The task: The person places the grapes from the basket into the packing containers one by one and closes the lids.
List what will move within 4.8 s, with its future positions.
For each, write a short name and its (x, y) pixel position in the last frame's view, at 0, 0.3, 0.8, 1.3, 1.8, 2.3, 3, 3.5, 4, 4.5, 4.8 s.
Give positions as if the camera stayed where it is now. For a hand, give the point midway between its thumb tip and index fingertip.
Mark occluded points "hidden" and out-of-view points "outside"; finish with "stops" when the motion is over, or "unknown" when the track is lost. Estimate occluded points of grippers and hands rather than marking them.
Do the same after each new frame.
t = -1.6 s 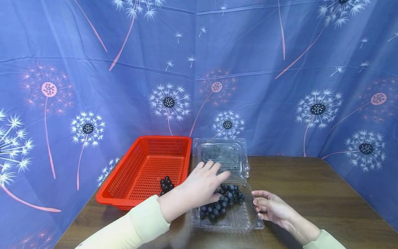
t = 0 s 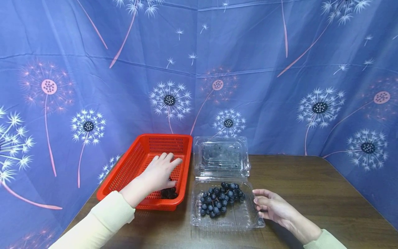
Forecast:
small bunch of black grapes: (169, 191) (169, 191) (169, 191) (169, 191) (170, 188) (169, 188) (169, 187) (169, 185) (168, 177) (168, 169) (171, 167)
left hand: (182, 174) (177, 178) (173, 178) (173, 185) (172, 192) (170, 191) (168, 188) (167, 182) (165, 173) (164, 165) (166, 164)

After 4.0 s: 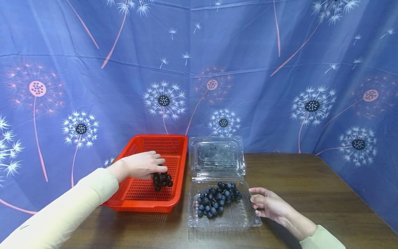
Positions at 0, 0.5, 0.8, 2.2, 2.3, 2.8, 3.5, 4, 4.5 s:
small bunch of black grapes: (162, 179) (162, 171) (163, 169) (176, 166) (177, 166) (184, 165) (193, 163) (201, 166) (212, 172)
left hand: (160, 174) (159, 166) (161, 165) (173, 162) (174, 162) (179, 160) (188, 158) (195, 161) (205, 168)

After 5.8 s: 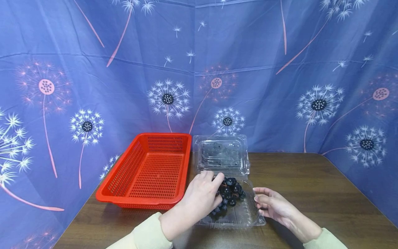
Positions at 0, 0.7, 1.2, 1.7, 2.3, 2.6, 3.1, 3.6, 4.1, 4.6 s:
small bunch of black grapes: (230, 191) (234, 199) (236, 204) (239, 208) (239, 210) (238, 210) (236, 212) (228, 214) stops
left hand: (223, 188) (230, 198) (235, 202) (238, 205) (239, 207) (238, 207) (236, 209) (233, 213) (225, 211) (217, 217)

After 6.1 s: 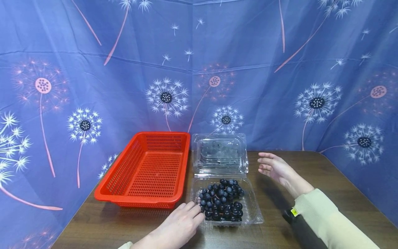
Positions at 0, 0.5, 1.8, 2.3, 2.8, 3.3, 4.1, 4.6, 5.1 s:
left hand: (202, 225) (202, 226) (202, 226) (202, 226) (202, 226) (201, 226) (202, 222) (202, 221) (201, 206)
right hand: (264, 158) (261, 155) (251, 153) (250, 153) (250, 154) (254, 157) (257, 160) (258, 165) (260, 170)

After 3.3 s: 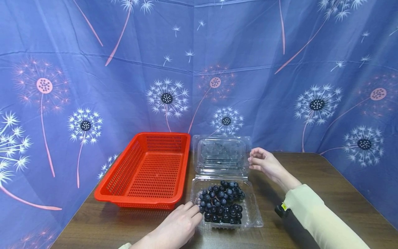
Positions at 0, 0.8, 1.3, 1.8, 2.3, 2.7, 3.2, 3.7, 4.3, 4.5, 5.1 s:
clear plastic clamshell container: (225, 190) (226, 189) (226, 191) (225, 192) (225, 193) (225, 194) (225, 195) stops
left hand: (201, 227) (202, 223) (202, 222) (201, 207) (199, 187) (198, 172) (203, 172) (204, 175) (205, 186) (206, 189) (207, 199)
right hand: (254, 158) (257, 161) (258, 166) (260, 171) (261, 174) (261, 177) (262, 179) (264, 182) (266, 180) (268, 182) (270, 194)

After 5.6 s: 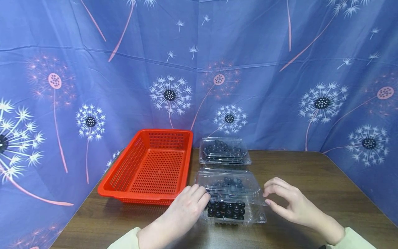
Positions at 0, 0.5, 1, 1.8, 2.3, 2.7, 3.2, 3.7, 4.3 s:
left hand: (208, 202) (209, 208) (209, 215) (200, 217) (202, 218) (202, 219) (204, 220) (205, 221) (206, 213)
right hand: (269, 201) (268, 212) (264, 221) (263, 225) (264, 224) (267, 224) (267, 227) (267, 225) (265, 215)

